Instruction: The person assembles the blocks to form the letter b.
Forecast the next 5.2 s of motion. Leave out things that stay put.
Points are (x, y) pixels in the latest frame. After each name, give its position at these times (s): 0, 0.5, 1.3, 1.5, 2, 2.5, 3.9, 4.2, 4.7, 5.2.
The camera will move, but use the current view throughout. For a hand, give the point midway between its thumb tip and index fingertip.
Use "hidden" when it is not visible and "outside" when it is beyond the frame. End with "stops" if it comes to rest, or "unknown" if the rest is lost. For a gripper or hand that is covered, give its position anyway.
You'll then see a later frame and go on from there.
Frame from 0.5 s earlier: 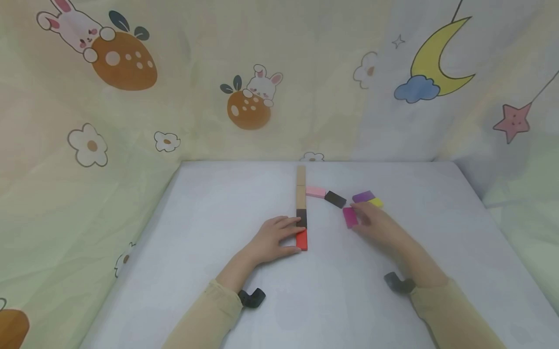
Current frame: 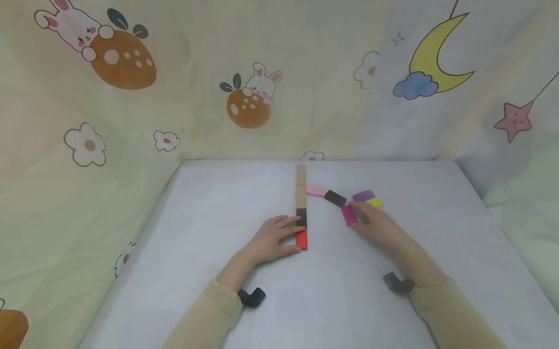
yellow block: (375, 202) (375, 202) (375, 202) (375, 202) (371, 204) (372, 204) (337, 235) stops
right hand: (353, 214) (351, 215) (349, 216) (349, 216) (377, 198) (378, 201) (344, 240) stops

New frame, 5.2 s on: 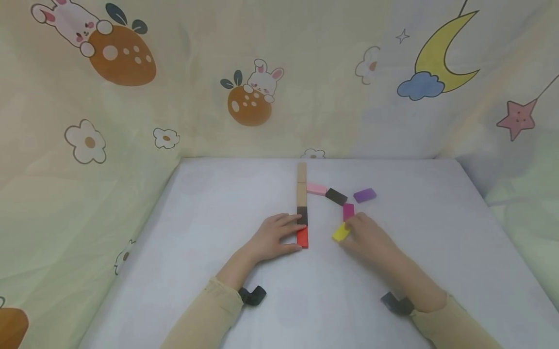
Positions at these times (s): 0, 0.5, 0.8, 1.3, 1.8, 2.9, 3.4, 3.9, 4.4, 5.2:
purple block: (364, 195) (364, 195) (364, 195) (365, 194) (367, 193) (319, 243) stops
right hand: (346, 236) (379, 202) (377, 194) (369, 190) (371, 190) (322, 250) (335, 247) (329, 248) (344, 238) (348, 226)

